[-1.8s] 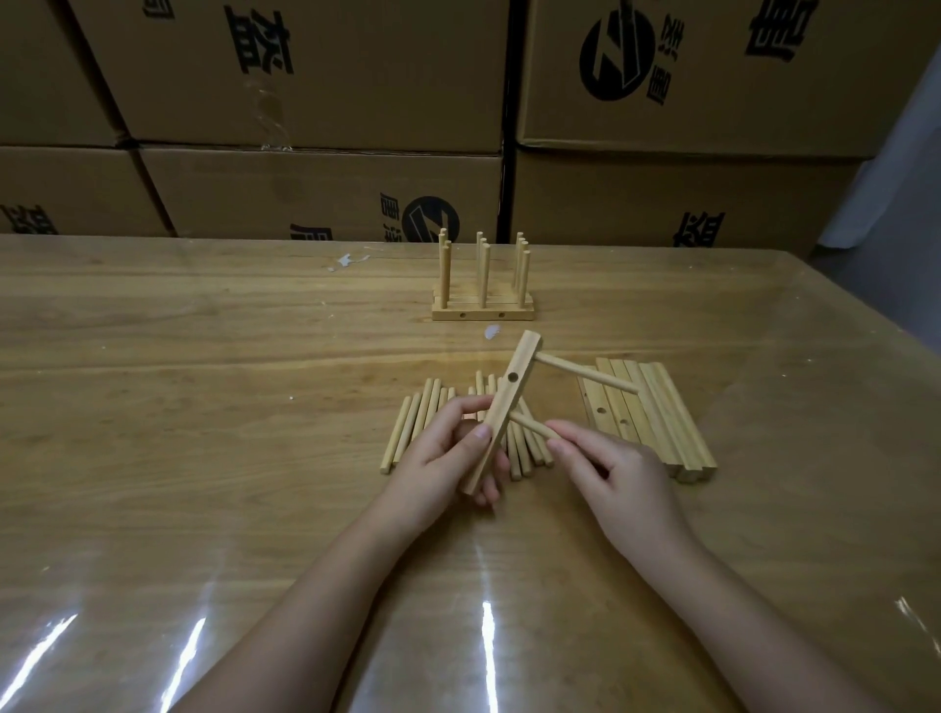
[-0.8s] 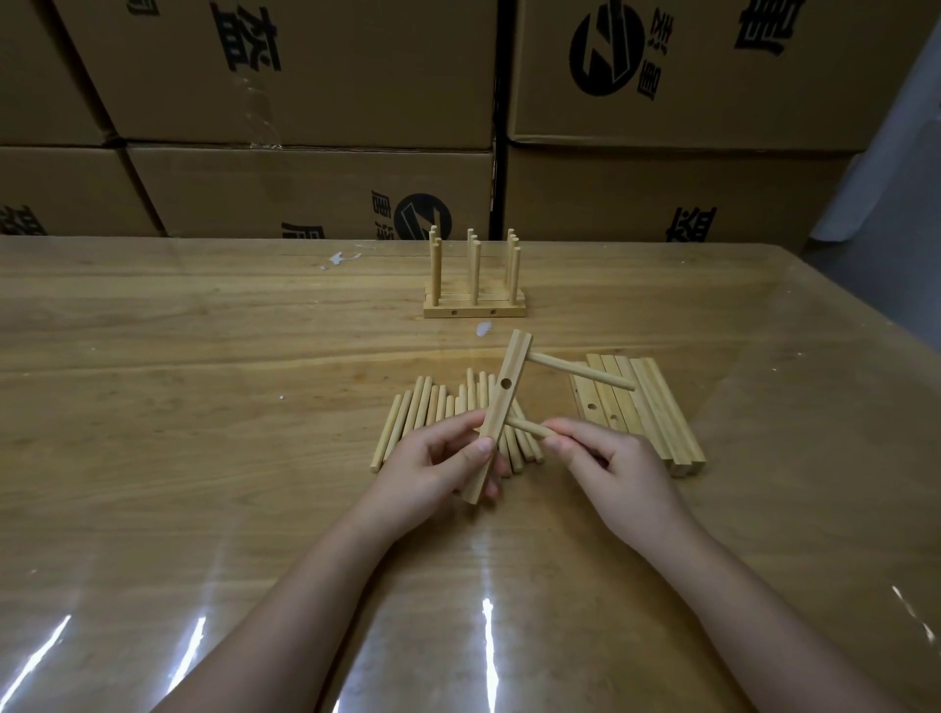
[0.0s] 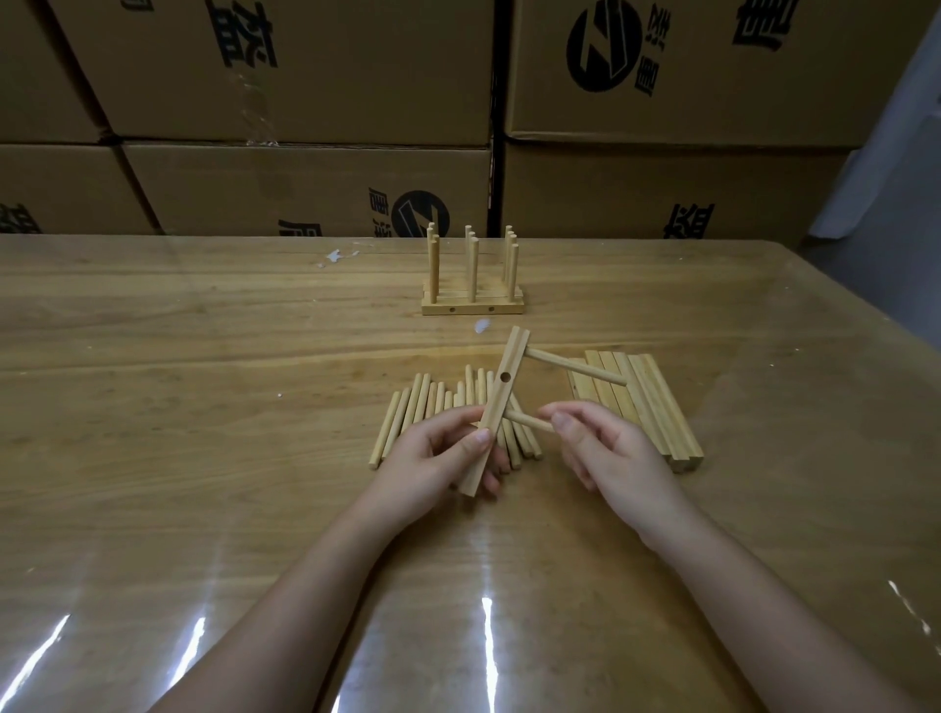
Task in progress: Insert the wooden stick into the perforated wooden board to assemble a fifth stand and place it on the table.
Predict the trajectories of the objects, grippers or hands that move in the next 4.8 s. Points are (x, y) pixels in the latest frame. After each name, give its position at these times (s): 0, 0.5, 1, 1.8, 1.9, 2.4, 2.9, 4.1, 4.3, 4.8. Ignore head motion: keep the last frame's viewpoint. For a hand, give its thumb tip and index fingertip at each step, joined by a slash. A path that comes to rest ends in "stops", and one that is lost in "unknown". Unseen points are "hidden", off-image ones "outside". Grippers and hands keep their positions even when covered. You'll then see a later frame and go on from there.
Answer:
perforated wooden board with a peg: (494, 410) (482, 400) (483, 403) (486, 406) (486, 406) (471, 392) (480, 401) (422, 377) (419, 376) (429, 379)
wooden stick: (547, 426) (541, 411) (542, 413) (543, 418) (544, 418) (532, 396) (539, 412) (424, 324) (419, 323) (437, 324)
wooden stick: hidden (525, 424) (525, 424) (525, 424) (525, 424) (525, 424) (525, 424) (525, 424) (535, 430) (544, 473)
left hand: (484, 433)/(499, 413) (475, 423)/(493, 406) (476, 428)/(501, 407) (481, 429)/(505, 406) (482, 430)/(504, 404) (466, 415)/(489, 406) (471, 422)/(497, 408) (415, 384)/(451, 376) (412, 385)/(449, 377) (421, 386)/(457, 379)
right hand: (553, 417)/(532, 414) (573, 413)/(567, 441) (572, 410)/(575, 447) (576, 409)/(582, 457) (575, 411)/(580, 457) (578, 407)/(574, 436) (580, 413)/(577, 439) (542, 469)/(542, 470) (542, 462)/(542, 460) (561, 477)/(542, 475)

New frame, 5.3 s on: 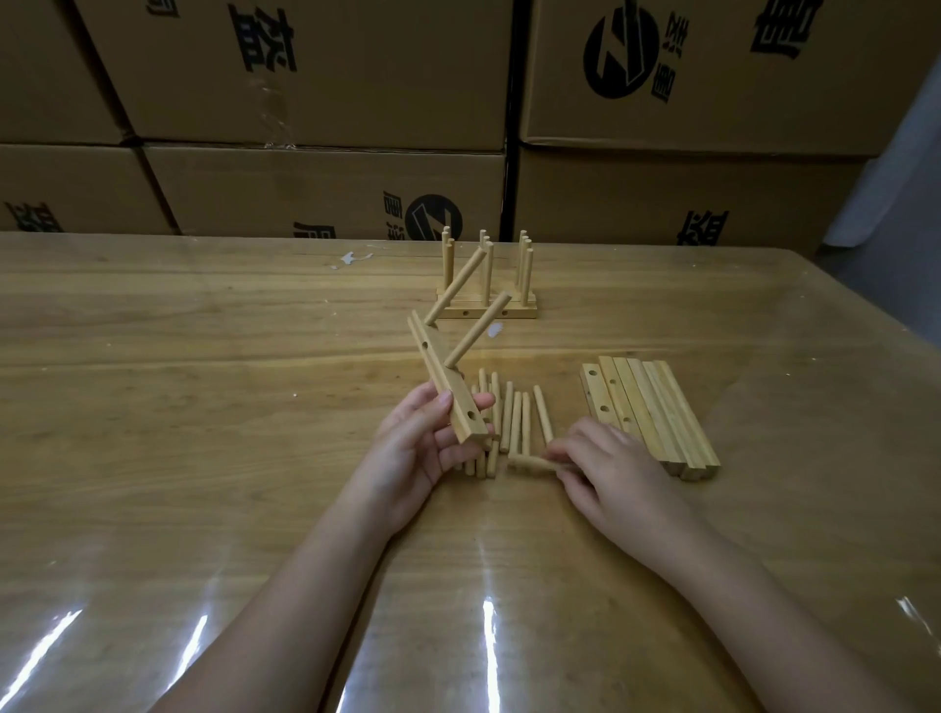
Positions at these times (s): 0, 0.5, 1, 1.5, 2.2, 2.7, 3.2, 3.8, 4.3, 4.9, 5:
perforated wooden board with a peg: (447, 378) (453, 372) (463, 377) (469, 383) (485, 393) (468, 381) (465, 381) (472, 386) (466, 383) (467, 413) (478, 413)
wooden stick: (478, 329) (506, 339) (523, 351) (533, 363) (553, 386) (529, 359) (526, 361) (534, 370) (522, 351) (488, 355) (493, 353)
wooden stick: (550, 465) (547, 438) (547, 436) (540, 438) (546, 453) (555, 425) (550, 426) (552, 433) (554, 414) (556, 383) (561, 373)
left hand: (451, 397)/(471, 383) (476, 416)/(477, 374) (487, 428)/(489, 382) (487, 436)/(485, 386) (493, 450)/(483, 396) (484, 433)/(488, 390) (481, 435)/(477, 387) (485, 438)/(475, 387) (489, 426)/(495, 386) (497, 433)/(504, 413) (492, 421)/(498, 412)
right hand: (556, 473)/(538, 453) (553, 448)/(535, 425) (555, 445)/(538, 423) (569, 449)/(540, 429) (561, 457)/(540, 445) (595, 407)/(591, 382) (593, 415)/(583, 417) (591, 416)/(584, 424) (595, 426)/(555, 410) (532, 449)/(535, 433) (549, 439)/(550, 421)

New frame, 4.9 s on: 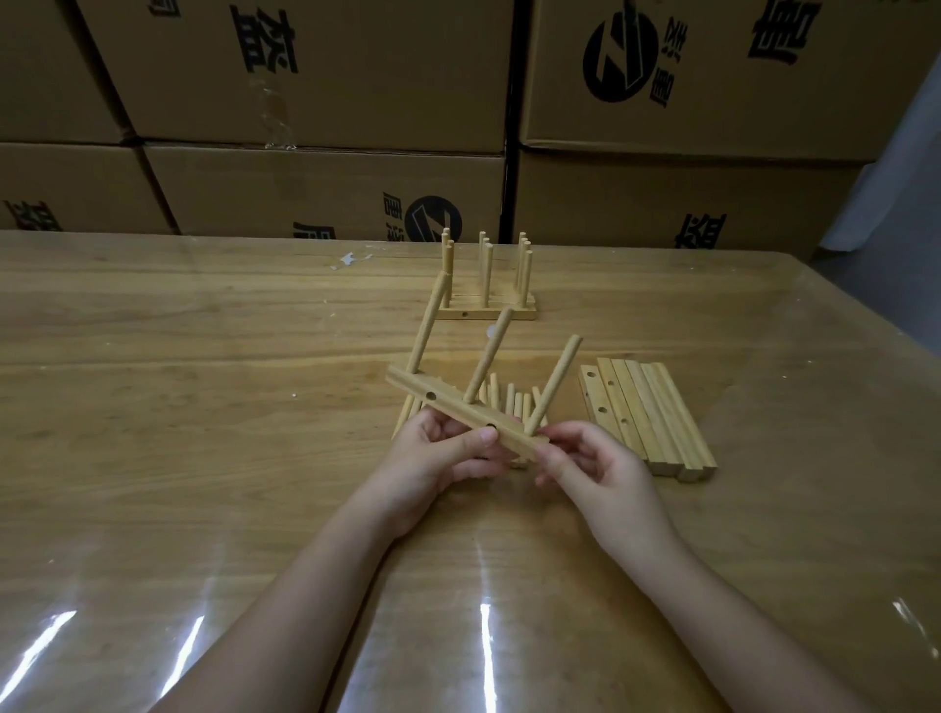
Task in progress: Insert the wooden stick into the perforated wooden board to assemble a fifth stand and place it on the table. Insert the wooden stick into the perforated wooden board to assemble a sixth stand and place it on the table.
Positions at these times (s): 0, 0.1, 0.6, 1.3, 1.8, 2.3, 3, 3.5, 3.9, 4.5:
perforated wooden board with a peg: (466, 413) (477, 413) (511, 405) (520, 416) (479, 345) (482, 328) (484, 322) (481, 317) stops
wooden stick: (487, 356) (492, 354) (519, 343) (517, 360) (480, 298) (487, 290) (485, 287) (484, 282) stops
wooden stick: (554, 384) (559, 373) (584, 348) (579, 353) (529, 294) (526, 291) (524, 290) (522, 279) stops
left hand: (495, 433)/(503, 414) (490, 422)/(497, 413) (459, 402)/(468, 391) (462, 430)/(458, 402) (427, 350)/(424, 326) (444, 326)/(434, 310) (447, 318)/(430, 310) (446, 313)/(427, 306) (444, 313)/(428, 306) (453, 364)/(468, 357)
right hand: (531, 450)/(534, 434) (547, 439)/(549, 422) (595, 407)/(589, 394) (602, 407)/(594, 391) (611, 408)/(596, 402) (610, 405)/(590, 412) (607, 406)/(587, 419) (608, 405)/(587, 422) (604, 404)/(587, 423) (660, 392)/(636, 389)

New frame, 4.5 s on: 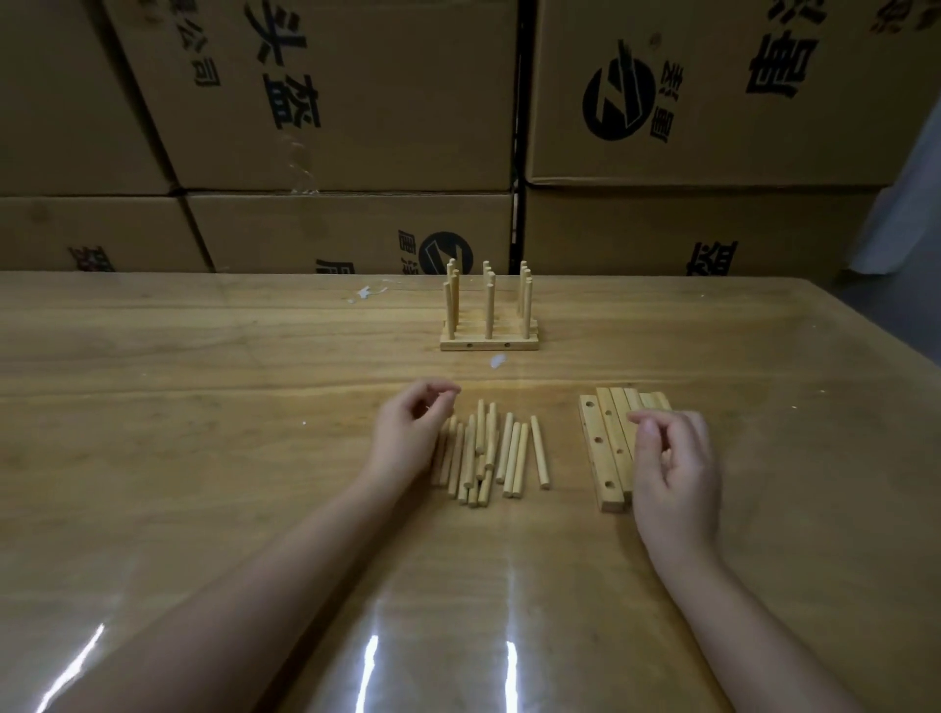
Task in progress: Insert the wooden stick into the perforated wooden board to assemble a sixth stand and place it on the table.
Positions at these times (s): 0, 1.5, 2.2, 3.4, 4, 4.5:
perforated wooden board: (601, 450) (594, 421) (453, 445) (467, 455) (479, 464) (486, 468)
wooden stick: (540, 451) (540, 451) (540, 451) (582, 415) (561, 432) (565, 432)
left hand: (451, 395)/(464, 388) (488, 446)/(499, 443) (435, 406)/(473, 422) (453, 411)/(495, 430) (470, 428)/(503, 439) (482, 435)/(501, 406)
right hand: (647, 424)/(626, 420) (601, 440)/(593, 404) (548, 485)/(535, 458) (621, 426)/(599, 421) (573, 447)/(578, 428) (578, 445)/(566, 422)

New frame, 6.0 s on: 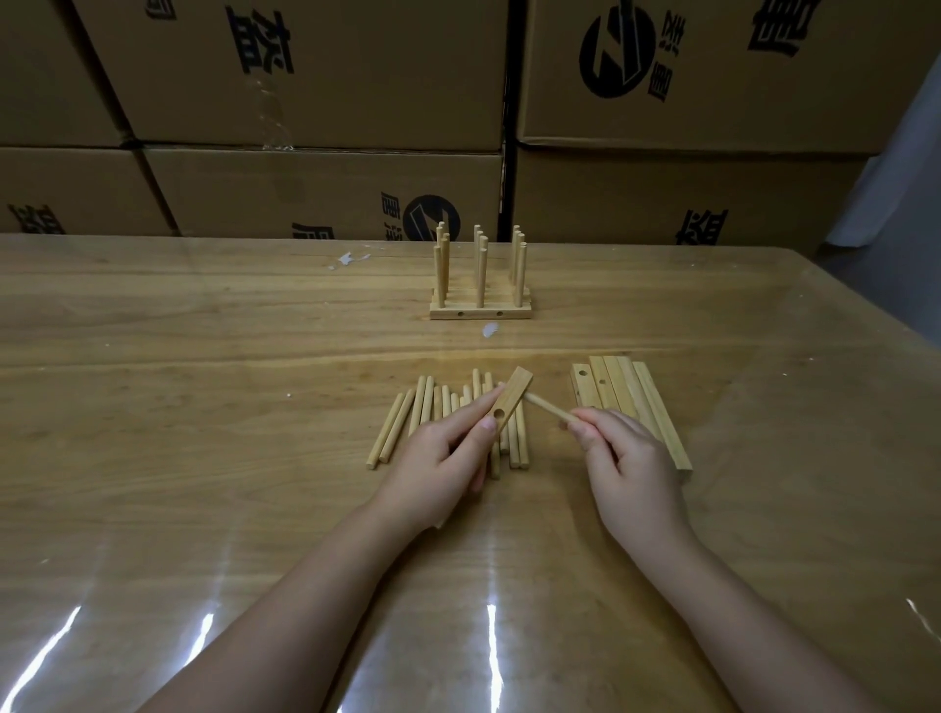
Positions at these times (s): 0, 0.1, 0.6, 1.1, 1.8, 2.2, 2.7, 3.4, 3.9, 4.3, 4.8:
perforated wooden board: (479, 441) (480, 441) (482, 440) (471, 425) (434, 406) (436, 408) (434, 403) (456, 403) (472, 404) (480, 406) (491, 417)
wooden stick: (565, 416) (566, 416) (567, 415) (548, 369) (448, 309) (461, 310) (484, 316) (510, 321) (516, 321) (526, 321) (552, 341)
wooden stick: (522, 434) (522, 434) (522, 434) (522, 434) (540, 425) (549, 425) (558, 431) (526, 414) (535, 411) (544, 408) (552, 412)
left hand: (497, 422)/(514, 380) (497, 421)/(514, 380) (497, 420)/(511, 375) (473, 396)/(489, 364) (425, 375)/(457, 369) (427, 375)/(459, 369) (423, 375)/(457, 360) (457, 377)/(484, 393) (467, 387)/(492, 386) (477, 417)/(493, 389) (482, 431)/(496, 401)
right hand: (577, 422)/(561, 413) (577, 421)/(558, 414) (576, 414)/(553, 429) (617, 394)/(601, 372) (539, 470)/(530, 447) (544, 467)/(539, 453) (571, 454)/(569, 430) (554, 434)/(547, 414) (564, 428)/(553, 408) (572, 418)/(552, 398) (587, 416)/(560, 399)

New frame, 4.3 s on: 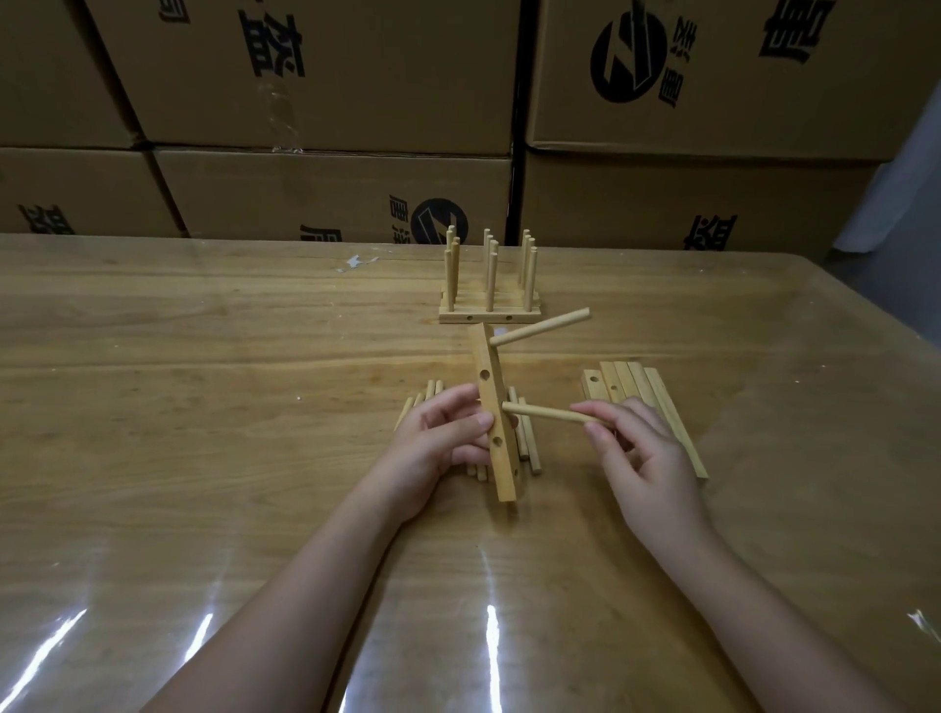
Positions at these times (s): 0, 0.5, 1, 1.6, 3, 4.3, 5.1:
perforated wooden board: (493, 412) (504, 423) (505, 424) (499, 415) (497, 416) (466, 388) (451, 373)
wooden stick: (540, 326) (566, 346) (569, 349) (558, 339) (555, 340) (453, 294) (427, 282)
wooden stick: (557, 415) (566, 419) (566, 422) (565, 411) (562, 408) (481, 332) (462, 317)
wooden stick: (529, 437) (529, 437) (529, 437) (529, 437) (529, 437) (547, 443) (559, 402)
left hand: (490, 423)/(505, 394) (496, 437)/(508, 406) (504, 435)/(514, 407) (497, 425)/(513, 403) (494, 421)/(513, 404) (454, 391)/(477, 378) (450, 390)/(465, 361)
right hand: (586, 425)/(566, 405) (603, 423)/(574, 406) (594, 422)/(573, 412) (591, 419)/(584, 384) (613, 406)/(603, 406) (556, 477)/(568, 471) (584, 429)/(571, 423)

